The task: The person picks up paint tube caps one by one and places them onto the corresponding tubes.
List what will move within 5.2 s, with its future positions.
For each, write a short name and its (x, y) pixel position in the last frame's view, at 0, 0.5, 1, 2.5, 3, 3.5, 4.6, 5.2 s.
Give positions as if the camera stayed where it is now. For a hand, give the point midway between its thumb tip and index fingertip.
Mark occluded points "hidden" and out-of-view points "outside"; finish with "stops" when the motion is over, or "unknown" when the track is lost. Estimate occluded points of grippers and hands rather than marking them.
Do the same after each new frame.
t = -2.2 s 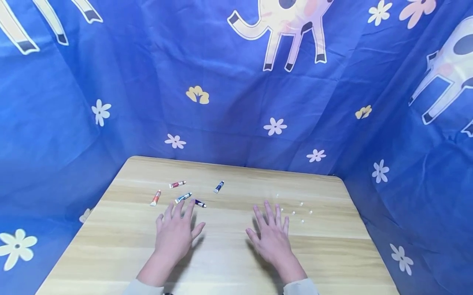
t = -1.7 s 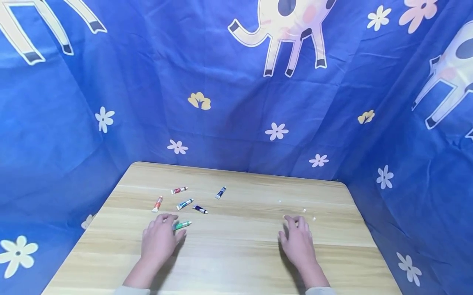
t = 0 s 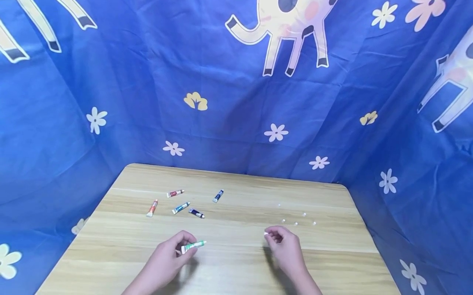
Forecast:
green paint tube: (194, 245) (218, 248) (222, 249) (227, 255) (234, 259) (241, 250) (238, 202) (237, 203)
small white cap: (266, 234) (240, 248) (236, 247) (240, 253) (244, 257) (250, 249) (244, 202) (244, 202)
left hand: (184, 248) (208, 251) (214, 252) (217, 258) (223, 262) (226, 251) (223, 205) (221, 201)
right hand: (253, 236) (227, 250) (221, 250) (224, 255) (232, 261) (237, 249) (285, 225) (283, 223)

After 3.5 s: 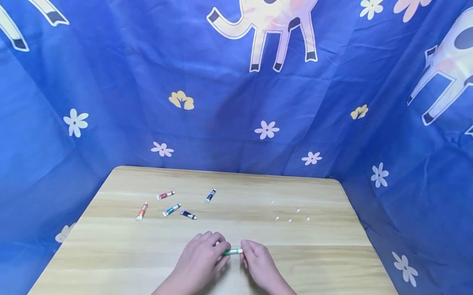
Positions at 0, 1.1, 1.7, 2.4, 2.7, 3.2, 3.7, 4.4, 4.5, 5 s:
green paint tube: (231, 252) (230, 202) stops
dark blue paint tube: (211, 196) hidden hidden (211, 195) (209, 196) (206, 201) (211, 223) (214, 238) stops
small white cap: (241, 251) (236, 201) stops
small white cap: (290, 220) (290, 220) (289, 220) (289, 218) (290, 216) (276, 215) (239, 227) (226, 237) stops
left hand: (216, 254) (215, 206) (213, 202) (198, 200) (195, 199) (192, 204) (197, 227) (201, 241) stops
right hand: (229, 251) (278, 223) (277, 221) (276, 219) (277, 218) (263, 217) (228, 230) (213, 240) stops

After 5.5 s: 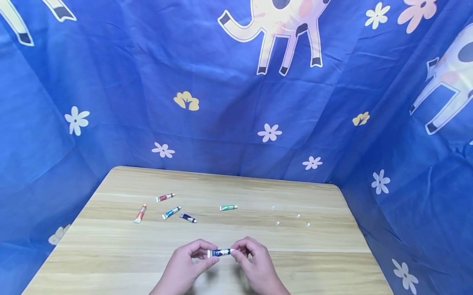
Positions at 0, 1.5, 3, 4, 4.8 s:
dark blue paint tube: (220, 252) (227, 224) (227, 216) stops
purple paint tube: (195, 217) (195, 217) (191, 214) (195, 228) (211, 249)
small white cap: (233, 251) (236, 224) (236, 215) stops
small white cap: (278, 224) hidden (277, 222) (260, 226) (226, 249)
left hand: (206, 256) (212, 226) (179, 219) (183, 233) (199, 253)
right hand: (218, 252) (256, 224) (264, 222) (247, 227) (212, 252)

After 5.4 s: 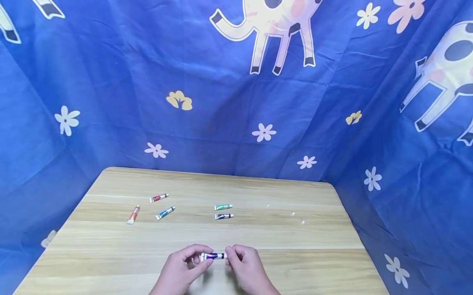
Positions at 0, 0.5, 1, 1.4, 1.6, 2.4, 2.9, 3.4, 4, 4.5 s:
purple paint tube: (213, 256) (211, 253) (218, 256) (223, 257) (224, 253) (224, 232) stops
small white cap: (225, 256) (225, 253) (231, 255) (235, 255) (235, 253) (233, 233) stops
small white cap: (303, 222) (303, 222) (303, 222) (303, 222) (303, 222) (303, 222) (303, 222) (304, 220) (307, 221) (282, 229)
left hand: (200, 259) (199, 257) (205, 260) (210, 259) (210, 257) (208, 237) (208, 238) (185, 231) (151, 225) (149, 217)
right hand: (212, 257) (212, 254) (217, 256) (221, 259) (222, 257) (257, 229) (292, 220) (291, 222) (295, 223) (269, 231)

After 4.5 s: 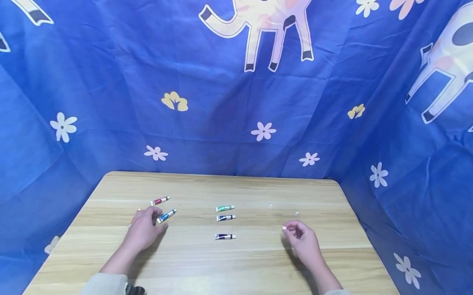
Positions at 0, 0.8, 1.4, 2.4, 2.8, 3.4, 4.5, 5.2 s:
light blue paint tube: (166, 216) (163, 217) (193, 226) (223, 254) stops
small white cap: (285, 228) (269, 242) (254, 246) (236, 255) (238, 253) (238, 255) (238, 250) (234, 254)
left hand: (150, 220) (150, 221) (180, 230) (211, 257) (211, 258) (212, 260) (213, 256) (208, 258)
right hand: (272, 230) (254, 245) (239, 248) (223, 255) (227, 253) (223, 256) (236, 256) (276, 228)

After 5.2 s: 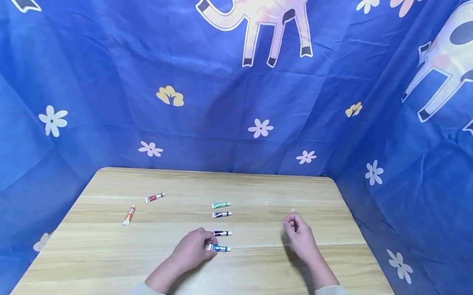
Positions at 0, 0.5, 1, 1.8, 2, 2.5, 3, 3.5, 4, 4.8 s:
orange paint tube: (129, 215) (129, 215) (129, 215) (129, 215) (129, 215) (130, 217) (141, 222) (193, 238) (210, 254) (213, 254)
small white cap: (293, 210) (293, 210) (292, 210) (289, 201) (283, 205) (266, 227) (261, 232) (236, 242) (223, 252) (227, 253)
left hand: (203, 254) (194, 250) (155, 233) (115, 225) (112, 220) (113, 219) (126, 225) (177, 243) (195, 258) (199, 258)
right hand: (272, 224) (282, 213) (281, 212) (277, 204) (270, 206) (253, 226) (247, 232) (223, 244) (210, 252) (215, 252)

